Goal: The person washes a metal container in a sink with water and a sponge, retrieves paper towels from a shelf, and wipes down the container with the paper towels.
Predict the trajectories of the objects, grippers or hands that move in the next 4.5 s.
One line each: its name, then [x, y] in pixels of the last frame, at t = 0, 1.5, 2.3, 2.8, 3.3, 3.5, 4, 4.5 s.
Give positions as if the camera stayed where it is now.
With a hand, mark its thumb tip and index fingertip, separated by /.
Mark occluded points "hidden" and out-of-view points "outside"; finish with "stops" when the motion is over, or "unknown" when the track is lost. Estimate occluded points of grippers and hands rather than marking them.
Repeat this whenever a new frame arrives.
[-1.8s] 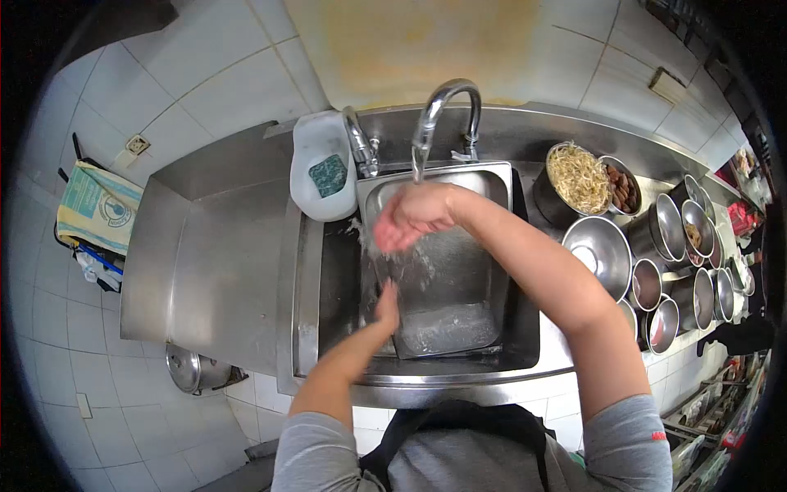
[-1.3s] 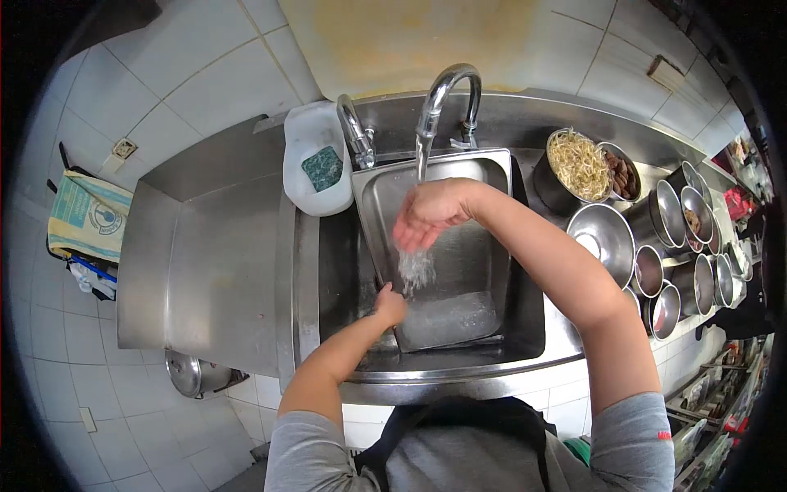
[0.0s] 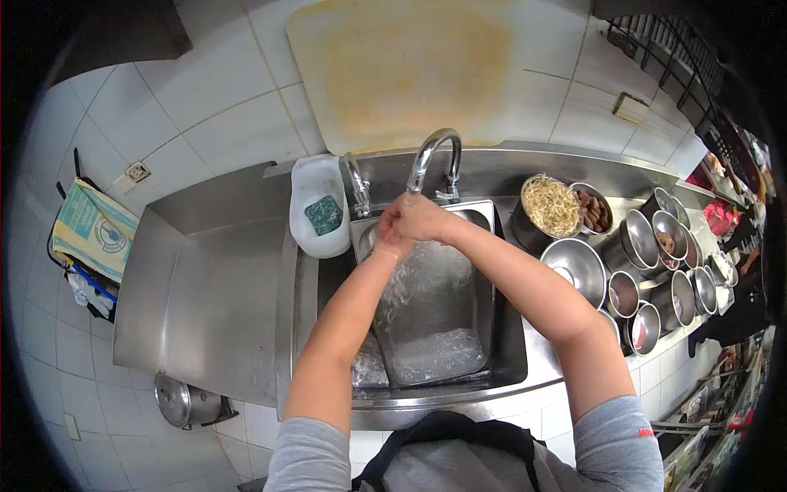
large rectangular steel pan: [430, 295] [499, 349] [494, 343] [490, 342] [495, 346] [495, 344] [489, 344] [498, 354]
left hand: [417, 226]/[420, 211] [390, 252]/[387, 250] [501, 418]/[495, 384] [471, 390]/[469, 385] [472, 383]/[471, 380] [449, 360]/[450, 360] [496, 423]/[497, 419] [484, 389]/[483, 389]
right hand: [394, 227]/[390, 231] [600, 416]/[609, 406] [561, 419]/[565, 418] [553, 413]/[556, 413] [550, 420]/[556, 422] [551, 418]/[557, 421] [548, 415]/[555, 417] [546, 430]/[552, 433]

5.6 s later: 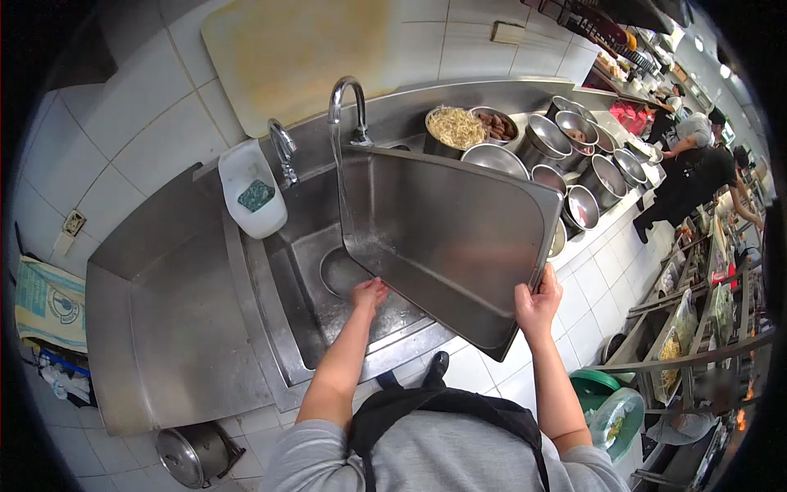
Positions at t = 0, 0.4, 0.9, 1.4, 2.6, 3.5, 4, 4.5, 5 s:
large rectangular steel pan: [445, 240] [448, 248] [402, 237] [361, 258] [361, 247] [366, 233] [360, 229] [367, 240] [387, 240]
left hand: [378, 277]/[379, 280] [364, 207]/[368, 206] [355, 205]/[354, 162] [307, 237]/[310, 210] [302, 224]/[300, 201] [305, 236]/[308, 206] [302, 229]/[303, 201] [306, 229]/[306, 198] [367, 179]/[366, 158]
right hand: [528, 283]/[537, 284] [556, 260]/[559, 248] [444, 196]/[435, 180] [349, 195]/[336, 192] [317, 208]/[311, 219] [322, 273]/[325, 270] [329, 280]/[328, 279] [349, 218]/[341, 214] [399, 179]/[385, 166]

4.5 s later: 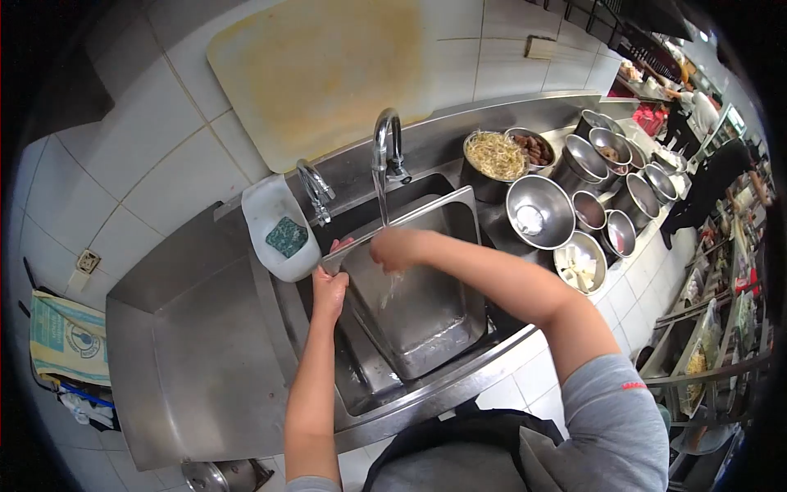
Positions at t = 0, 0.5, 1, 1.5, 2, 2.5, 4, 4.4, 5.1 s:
large rectangular steel pan: [412, 289] [441, 300] [510, 279] [514, 273] [519, 276] [523, 282] [499, 333] [489, 343] [506, 342]
left hand: [346, 279]/[344, 245] [417, 233]/[416, 211] [373, 215]/[368, 204] [467, 307]/[424, 306] [401, 270]/[401, 277] [527, 345]/[507, 317] [361, 298]/[355, 292] [356, 318]/[343, 301] [495, 269]/[479, 275]
right hand: [392, 266]/[383, 261] [453, 232]/[436, 218] [639, 274]/[640, 251] [630, 334]/[640, 317] [624, 339]/[632, 319] [620, 329]/[625, 314] [613, 310]/[611, 299] [590, 331]/[598, 316] [597, 328]/[601, 310]

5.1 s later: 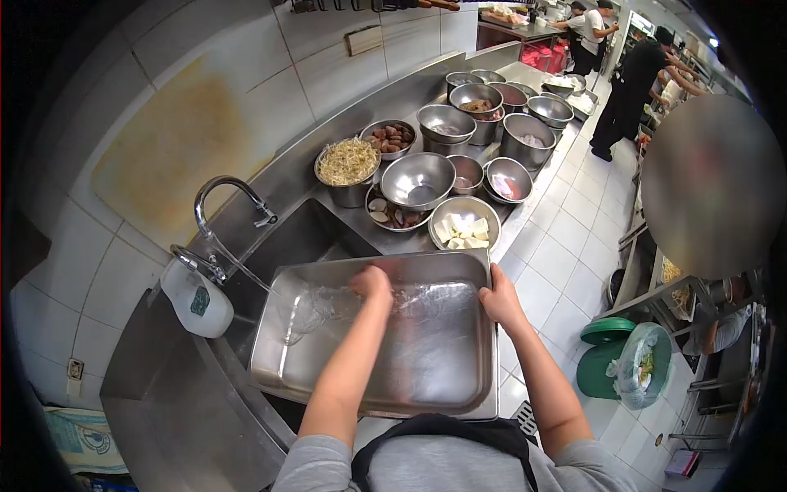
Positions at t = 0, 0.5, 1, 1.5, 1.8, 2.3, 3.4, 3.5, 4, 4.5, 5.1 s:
large rectangular steel pan: [384, 335] [379, 334] [408, 330] [427, 318] [420, 310] [379, 318] [373, 327] [378, 313] [355, 264] [320, 279] [408, 283]
left hand: [377, 266]/[370, 276] [361, 229]/[372, 229] [403, 247]/[403, 248] [401, 271]/[399, 262] [376, 283]/[349, 276] [469, 355]/[472, 347] [287, 335]/[285, 341] [294, 325]/[296, 331] [331, 306]/[329, 305] [310, 318]/[312, 317] [315, 311]/[321, 305]
right hand: [483, 290]/[486, 269] [488, 295]/[492, 270] [485, 298]/[492, 278] [488, 294]/[495, 272] [485, 293]/[492, 275] [478, 287]/[487, 264] [469, 272]/[460, 241] [461, 255]/[452, 207] [409, 268]/[378, 253] [355, 304]/[316, 301] [584, 309]/[602, 318]

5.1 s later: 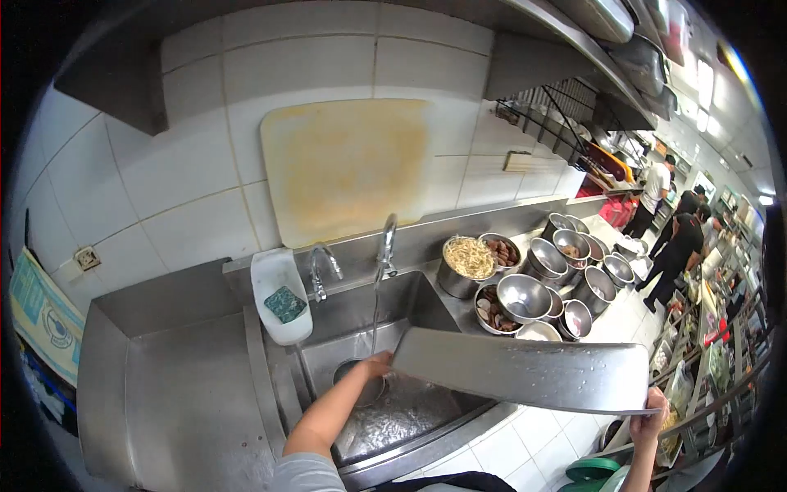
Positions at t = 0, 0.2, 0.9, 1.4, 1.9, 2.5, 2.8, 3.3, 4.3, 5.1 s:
large rectangular steel pan: [523, 371] [539, 363] [570, 358] [575, 362] [568, 383] [633, 359] [652, 338] [672, 335] [689, 295] [684, 251]
left hand: [400, 368]/[403, 365] [417, 312]/[411, 309] [398, 271]/[382, 252] [428, 310]/[438, 307] [422, 322]/[436, 309] [546, 260]/[548, 263] [635, 260]/[635, 260] [680, 278]/[679, 275] [689, 250]/[686, 250] [669, 215]/[666, 213]
right hand: [639, 401]/[647, 406] [646, 412]/[653, 405] [648, 425]/[652, 428] [635, 434]/[644, 434] [645, 428]/[651, 433] [668, 391]/[673, 389] [665, 388]/[668, 384] [662, 412]/[664, 411] [698, 352]/[698, 352] [697, 281]/[695, 279]

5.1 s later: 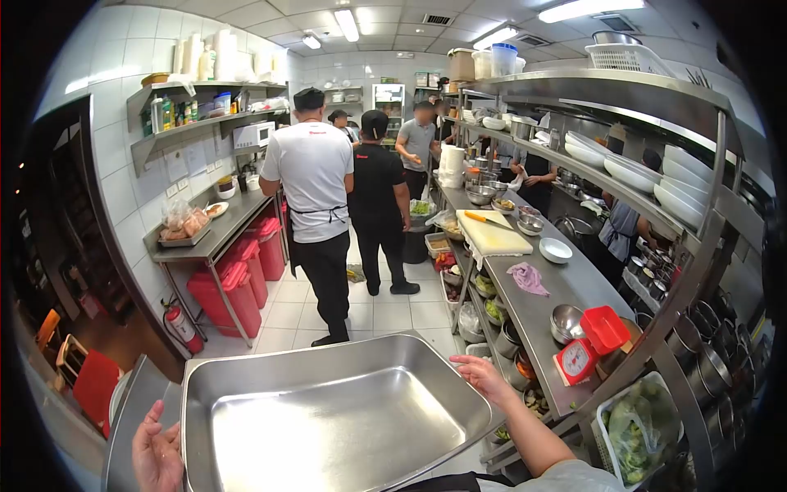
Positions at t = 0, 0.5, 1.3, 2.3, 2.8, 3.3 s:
large rectangular steel pan: [330, 418] [264, 321] [181, 277] [166, 375] [179, 371] [184, 364]
left hand: [151, 421]/[154, 401] [187, 332]/[194, 326] [111, 402]/[113, 403] [155, 459]/[148, 463] outside outside
right hand: [460, 369]/[451, 359] [418, 287]/[412, 285] [250, 293]/[242, 288] [229, 325]/[222, 320] [237, 323]/[231, 319] [237, 312]/[233, 309]

